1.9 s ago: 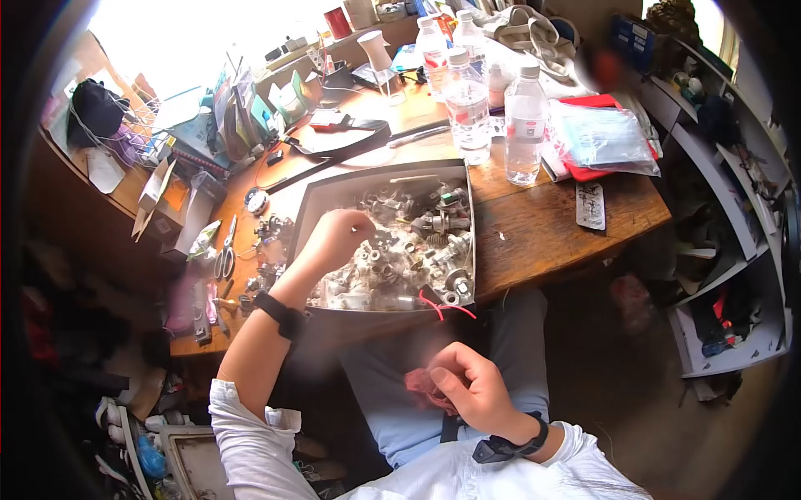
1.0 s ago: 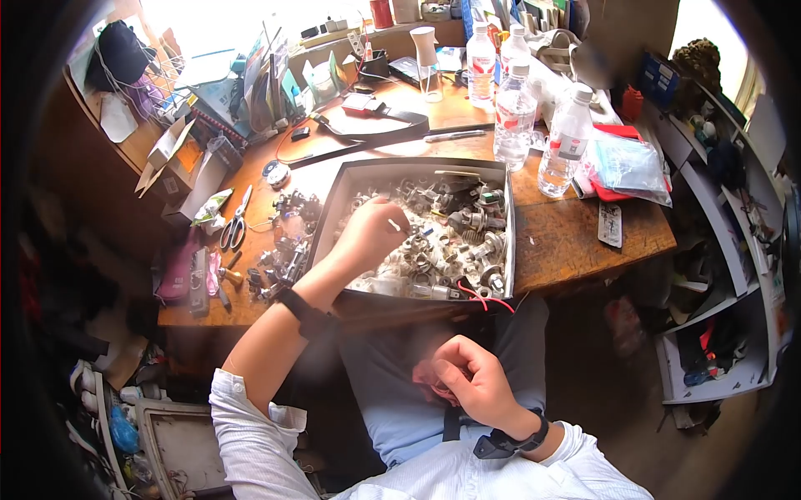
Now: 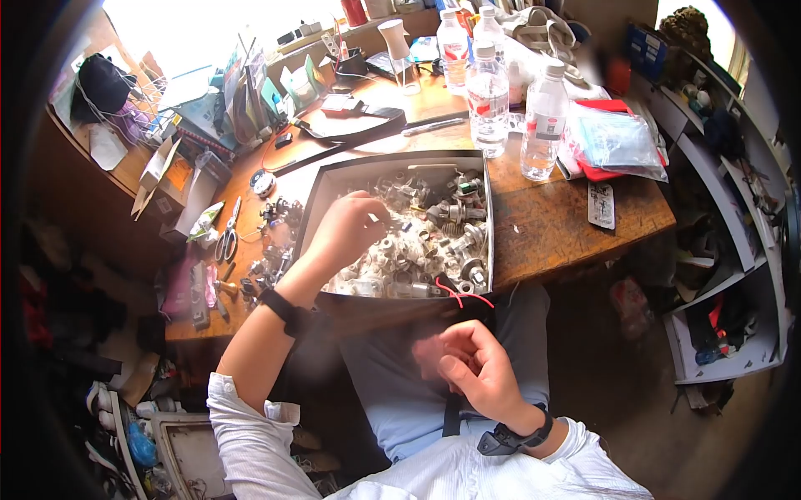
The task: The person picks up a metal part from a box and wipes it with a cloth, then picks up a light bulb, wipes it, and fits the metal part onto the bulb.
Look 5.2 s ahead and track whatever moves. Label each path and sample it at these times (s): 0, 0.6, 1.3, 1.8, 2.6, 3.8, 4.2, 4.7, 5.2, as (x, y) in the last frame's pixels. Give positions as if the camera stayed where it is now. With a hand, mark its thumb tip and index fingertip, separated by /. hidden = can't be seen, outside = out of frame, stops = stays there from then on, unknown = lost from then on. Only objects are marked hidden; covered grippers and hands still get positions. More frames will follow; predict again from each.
round silver metal part: (373, 217) (329, 259) (346, 271) (391, 348) (397, 366) (392, 372) (394, 369) (399, 370) (370, 348)
dark red cloth: (436, 355) (414, 352) (408, 348) (419, 336) (423, 355) (427, 364) (432, 342) (439, 376) (439, 354)
left hand: (375, 226)/(384, 219) (337, 261)/(342, 256) (339, 278)/(340, 266) (398, 372)/(401, 325) (405, 380)/(388, 333) (406, 384)/(390, 341) (404, 384)/(387, 350) (403, 385)/(394, 358) (351, 343)/(370, 341)
right hand: (444, 359)/(440, 349) (425, 355)/(423, 340) (424, 348)/(427, 344) (413, 346)/(425, 325) (417, 351)/(407, 338) (402, 379)/(426, 360) (426, 353)/(430, 346) (403, 385)/(430, 367) (427, 351)/(440, 343)

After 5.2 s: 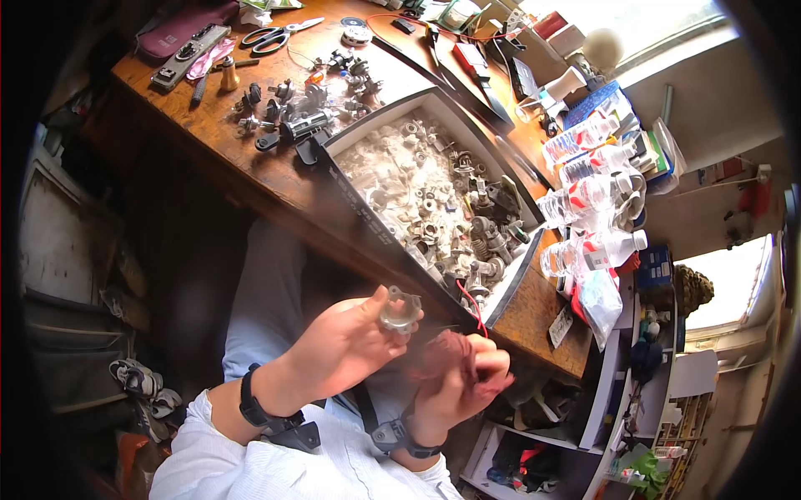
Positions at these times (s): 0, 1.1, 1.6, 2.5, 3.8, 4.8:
round silver metal part: (400, 311) (402, 324) (419, 321) (418, 338) (397, 306) (396, 308)
dark red cloth: (461, 364) (449, 371) (443, 339) (446, 353) (455, 361) (465, 327)
left hand: (376, 287)/(407, 304) (401, 335)/(409, 324) (410, 341)/(423, 299) (418, 368)/(433, 316) (371, 284)/(419, 295) (374, 289)/(415, 293)
right hand: (447, 352)/(471, 355) (403, 347)/(429, 345) (423, 332)/(429, 320) (425, 348)/(431, 348) (422, 350)/(464, 338) (471, 332)/(480, 319)

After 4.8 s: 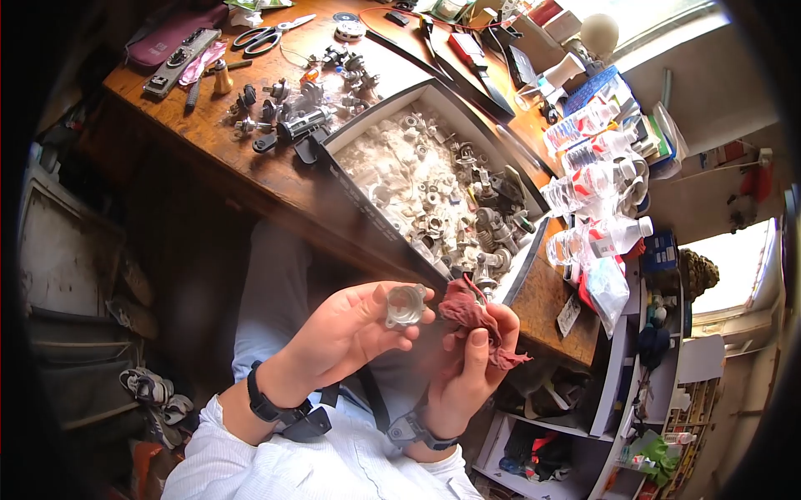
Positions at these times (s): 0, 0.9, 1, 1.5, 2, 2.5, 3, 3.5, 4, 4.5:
round silver metal part: (404, 306) (409, 321) (409, 321) (410, 328) (403, 318) (400, 311) (400, 321) (405, 322) (413, 332) (416, 335)
dark red cloth: (474, 322) (473, 320) (476, 333) (468, 321) (464, 371) (455, 382) (475, 388) (455, 383) (472, 342) (464, 342)
left hand: (381, 289)/(423, 290) (394, 319)/(422, 306) (383, 305)/(420, 309) (390, 326)/(417, 309) (389, 328)/(413, 293) (392, 327)/(408, 296) (384, 328)/(407, 303) (391, 336)/(411, 301) (398, 341)/(419, 308) (403, 345)/(420, 317)
right hand: (481, 328)/(489, 314) (461, 302)/(459, 297) (463, 311)/(466, 304) (454, 296)/(460, 286) (412, 341)/(422, 325) (394, 345)/(404, 326) (430, 341)/(434, 335) (412, 339)/(427, 329) (433, 329)/(443, 321) (425, 325)/(439, 322)

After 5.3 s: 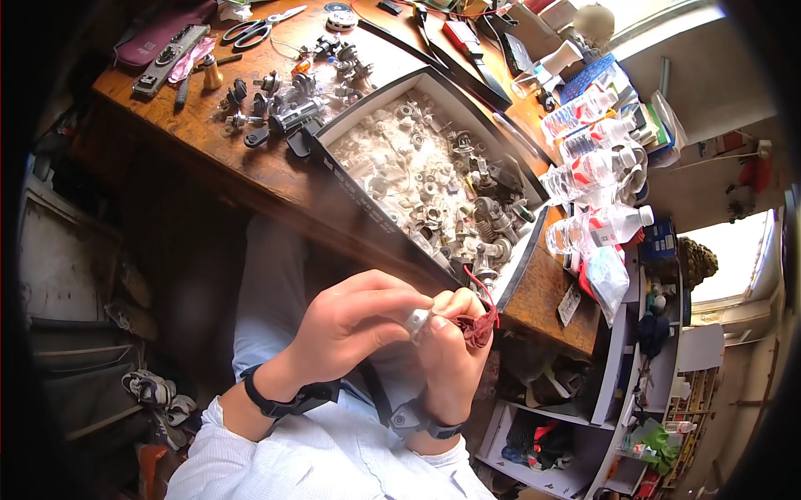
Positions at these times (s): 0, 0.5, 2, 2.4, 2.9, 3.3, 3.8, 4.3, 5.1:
dark red cloth: (476, 329) (491, 339) (466, 362) (456, 321) (480, 340) (475, 328) (488, 341) (474, 362) (482, 352)
left hand: (405, 334)/(424, 299) (393, 315)/(414, 296) (415, 336)/(415, 298) (419, 338)/(431, 292) (408, 334)/(411, 288) (408, 344)/(422, 302) (407, 342)/(418, 293) (406, 334)/(422, 307) (408, 348)/(419, 316)
right hand: (435, 318)/(447, 319) (462, 319)/(474, 317) (420, 328)/(423, 314) (437, 322)/(414, 295) (441, 323)/(443, 314) (444, 305)/(452, 305) (459, 320)/(464, 311) (433, 323)/(445, 317) (439, 320)/(455, 319)

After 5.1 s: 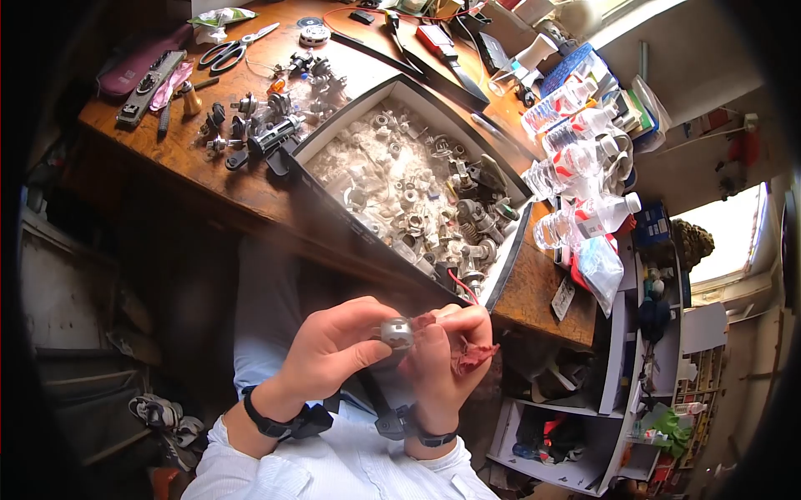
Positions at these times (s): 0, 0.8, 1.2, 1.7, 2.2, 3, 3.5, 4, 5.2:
round silver metal part: (397, 334) (394, 326) (390, 329) (378, 317) (394, 346) (394, 326) (391, 343) (380, 322) (393, 337)
dark red cloth: (467, 355) (454, 358) (448, 358) (464, 356) (445, 343) (449, 368) (444, 350) (465, 351) (454, 349)
left hand: (392, 356)/(401, 324) (386, 336)/(393, 290) (384, 344)/(403, 307) (367, 326)/(366, 274) (396, 361)/(402, 302) (395, 347)/(394, 326) (394, 360)/(391, 341) (377, 333)/(391, 314) (394, 353)/(395, 331)
right hand: (421, 326)/(437, 325) (416, 332)/(427, 325) (409, 329)/(418, 324) (435, 337)/(442, 328) (410, 316)/(418, 314) (408, 337)/(428, 328) (404, 339)/(417, 332) (438, 327)/(439, 323) (429, 331)/(438, 326)

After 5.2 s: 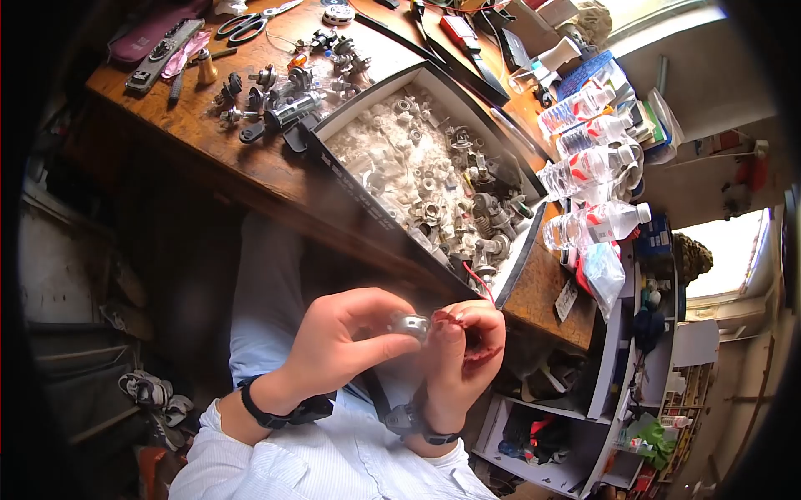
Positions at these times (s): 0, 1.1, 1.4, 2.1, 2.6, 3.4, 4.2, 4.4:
round silver metal part: (411, 327) (403, 325) (403, 330) (399, 305) (417, 307) (417, 307) (420, 299) (419, 295)
dark red cloth: (473, 344) (470, 352) (470, 352) (468, 352) (455, 369) (460, 339) (484, 341) (449, 326)
left hand: (411, 344)/(412, 321) (412, 345)/(419, 313) (411, 354)/(403, 316) (387, 304)/(395, 278) (398, 314)/(410, 290) (397, 307)/(405, 287) (401, 294)/(413, 277) (398, 301)/(410, 281)
right hand: (450, 324)/(457, 319) (428, 329)/(433, 310) (433, 335)/(429, 327) (429, 332)/(447, 328) (403, 324)/(425, 328) (431, 313)/(446, 323) (452, 313)/(462, 326) (403, 308)/(433, 317)

